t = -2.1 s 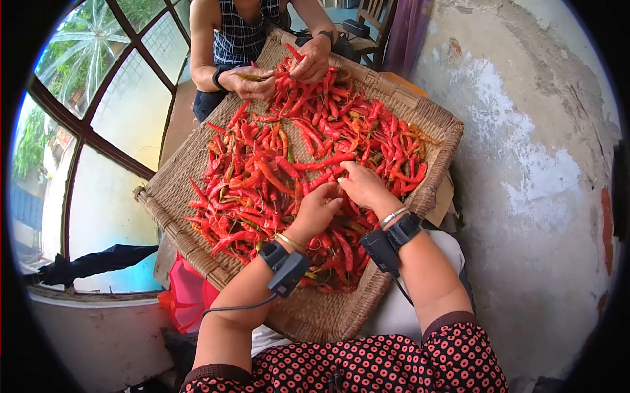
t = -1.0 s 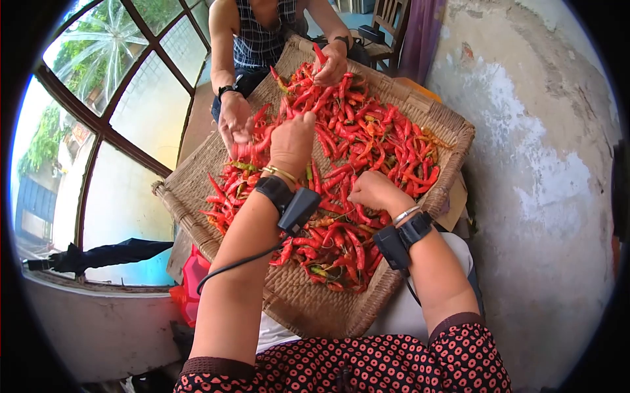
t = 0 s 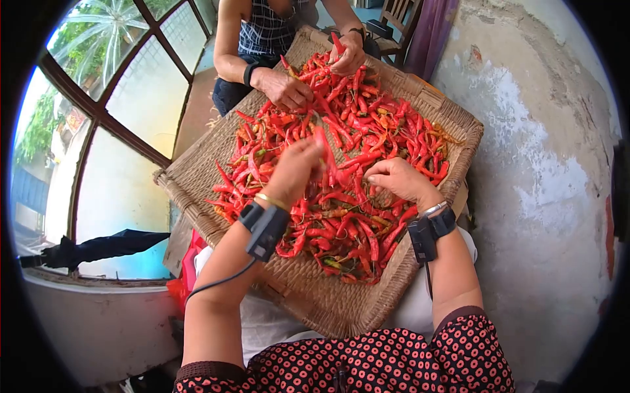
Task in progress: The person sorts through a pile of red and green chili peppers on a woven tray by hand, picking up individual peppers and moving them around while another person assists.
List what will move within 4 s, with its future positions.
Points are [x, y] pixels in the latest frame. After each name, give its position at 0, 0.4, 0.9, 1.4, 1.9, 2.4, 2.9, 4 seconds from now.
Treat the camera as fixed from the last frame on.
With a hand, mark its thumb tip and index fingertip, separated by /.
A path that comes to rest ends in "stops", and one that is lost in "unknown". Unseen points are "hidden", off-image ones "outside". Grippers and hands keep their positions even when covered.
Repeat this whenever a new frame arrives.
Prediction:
long orange-red chili pepper: [302, 164] [302, 164] [302, 164] [300, 183] [331, 106] [314, 110] [314, 110] hidden
slender red chili pepper: [324, 147] [328, 169] [328, 169] hidden hidden hidden hidden hidden
red chili pepper: hidden hidden hidden hidden [311, 217] [317, 154] hidden hidden
left hand: [321, 143]/[328, 147] [280, 162]/[276, 155] [278, 179]/[276, 178] [292, 200]/[289, 196] [299, 228]/[305, 222] [269, 178]/[261, 174] [281, 178]/[277, 163] [289, 185]/[297, 174]
right hand: [369, 179]/[367, 181] [375, 168]/[376, 159] [376, 160]/[379, 152] [307, 176]/[310, 162] [338, 134]/[339, 133] [325, 166]/[327, 160] [300, 173]/[299, 160] [306, 182]/[305, 166]

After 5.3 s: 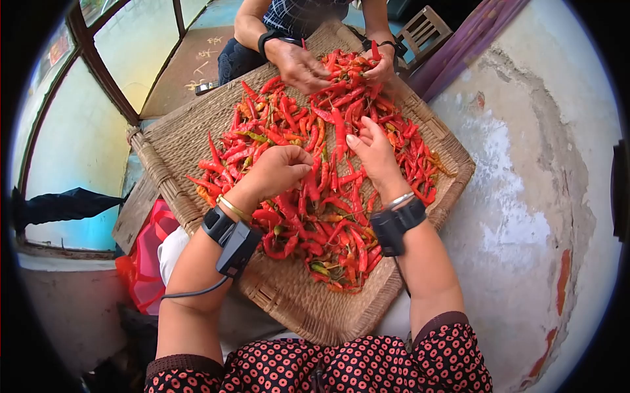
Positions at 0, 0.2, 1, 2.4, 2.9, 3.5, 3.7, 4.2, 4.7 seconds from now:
red chili pepper: [340, 133] [348, 122] hidden hidden hidden hidden hidden hidden hidden
long straight red chili pepper: hidden hidden hidden [337, 240] [357, 270] stops
long red chili pepper: hidden hidden hidden hidden hidden [339, 180] [356, 197] [351, 122] [350, 112]
plump red chili pepper: hidden hidden hidden hidden hidden hidden hidden [365, 207] [349, 186]
left hand: [307, 168]/[310, 167] [309, 164]/[313, 160] [278, 197]/[285, 196] [289, 161]/[295, 137] [283, 169]/[280, 163] [336, 180]/[337, 175] [350, 211]/[349, 200] [346, 122]/[346, 131] [342, 200]/[336, 207]
right hand: [350, 129]/[361, 114] [319, 168]/[314, 164] [318, 176]/[307, 167] [357, 252]/[355, 244] [356, 222]/[352, 206] [358, 205]/[355, 185] [354, 201]/[352, 187] [376, 193]/[370, 192] [372, 172]/[366, 171]

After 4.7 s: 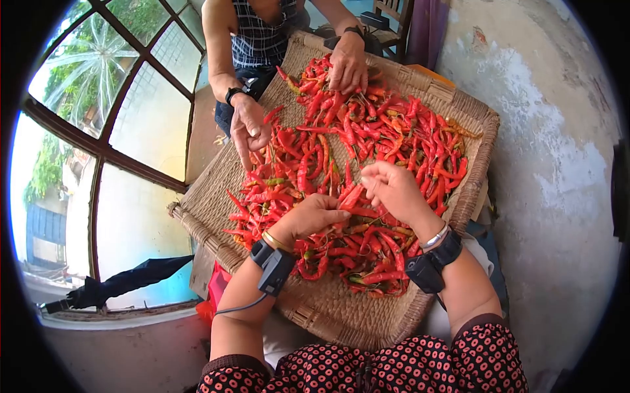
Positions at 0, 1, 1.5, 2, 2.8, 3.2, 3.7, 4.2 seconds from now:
left hand: [349, 214]/[347, 222] [327, 184]/[321, 190] [342, 189]/[331, 185] [312, 148]/[316, 158] [344, 196]/[338, 199] [299, 168]/[301, 152] [298, 161]/[293, 167] [308, 180]/[295, 178]
right hand: [365, 179]/[362, 178] [369, 176]/[367, 175] [364, 181]/[361, 182] [365, 181]/[363, 181] [362, 186]/[362, 185] [360, 189]/[360, 186] [358, 192]/[361, 188] [357, 195]/[360, 191]

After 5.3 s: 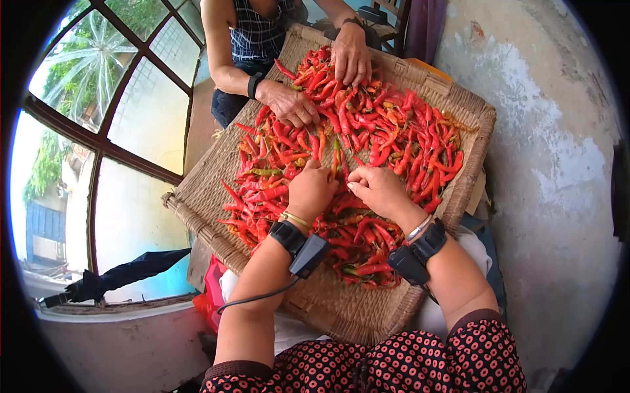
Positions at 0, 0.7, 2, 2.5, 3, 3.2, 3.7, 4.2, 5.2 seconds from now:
tapered red chili pepper: hidden hidden hidden hidden [333, 230] [334, 216] [335, 182] [319, 155] [319, 155]
left hand: [336, 182]/[325, 178] [335, 176]/[337, 184] [315, 211]/[308, 201] [314, 227]/[314, 212] [298, 168]/[304, 176] [298, 144]/[301, 146] [316, 193]/[319, 191] [340, 218]/[323, 214] [329, 230]/[323, 215]
right hand: [350, 186]/[353, 183] [340, 204]/[344, 197] [362, 243]/[361, 230] [372, 240]/[369, 231] [352, 224]/[352, 220] [350, 219]/[351, 221] [355, 182]/[353, 180] [351, 191]/[349, 190] [351, 199]/[353, 194]

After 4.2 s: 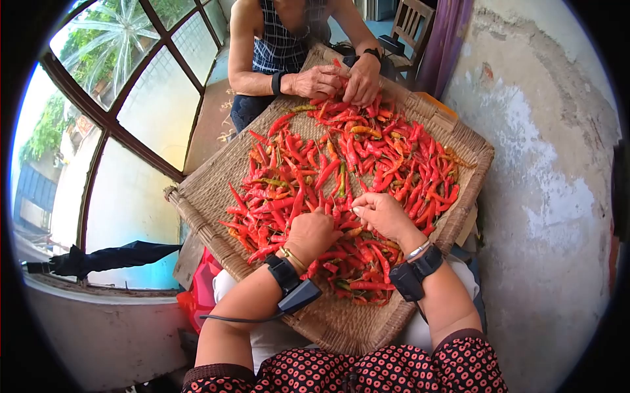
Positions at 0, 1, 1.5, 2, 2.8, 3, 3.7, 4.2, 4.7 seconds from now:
small orange chili pepper: hidden [347, 225] [353, 233] [350, 211] hidden hidden hidden hidden hidden
curved red chili pepper: hidden hidden hidden hidden hidden hidden hidden [336, 150] [353, 170]
left hand: [339, 235]/[324, 229] [328, 244]/[324, 230] [310, 234]/[302, 224] [297, 216]/[288, 219] [351, 209]/[349, 195] [351, 203]/[346, 199] [364, 218]/[347, 214] [348, 170]/[348, 173] [364, 222]/[369, 218]
right hand: [355, 210]/[353, 209] [353, 218]/[355, 213] [364, 240]/[362, 225] [366, 226]/[371, 223] [379, 182]/[374, 182] [383, 181]/[376, 181] stops

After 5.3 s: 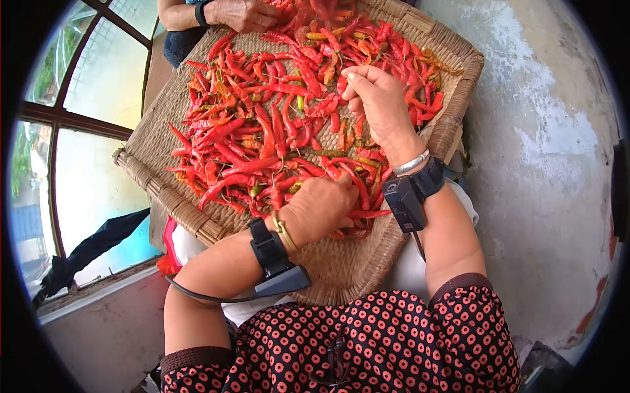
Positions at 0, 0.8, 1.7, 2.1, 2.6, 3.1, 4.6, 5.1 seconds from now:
short orange-red chili pepper: hidden hidden [364, 113] [347, 109] [342, 111] [327, 105] hidden hidden
left hand: [347, 219]/[346, 195] [329, 156]/[327, 146] [331, 144]/[320, 167] [259, 49]/[277, 57] [242, 36]/[277, 60] [334, 127]/[329, 141] [268, 162]/[281, 158] [267, 165]/[281, 155]
right hand: [351, 74]/[342, 77] [347, 121]/[346, 118] [353, 119]/[351, 107] [347, 115]/[345, 101] [344, 115]/[343, 105] [346, 97]/[340, 100] [286, 128]/[279, 124] [288, 159]/[279, 153]

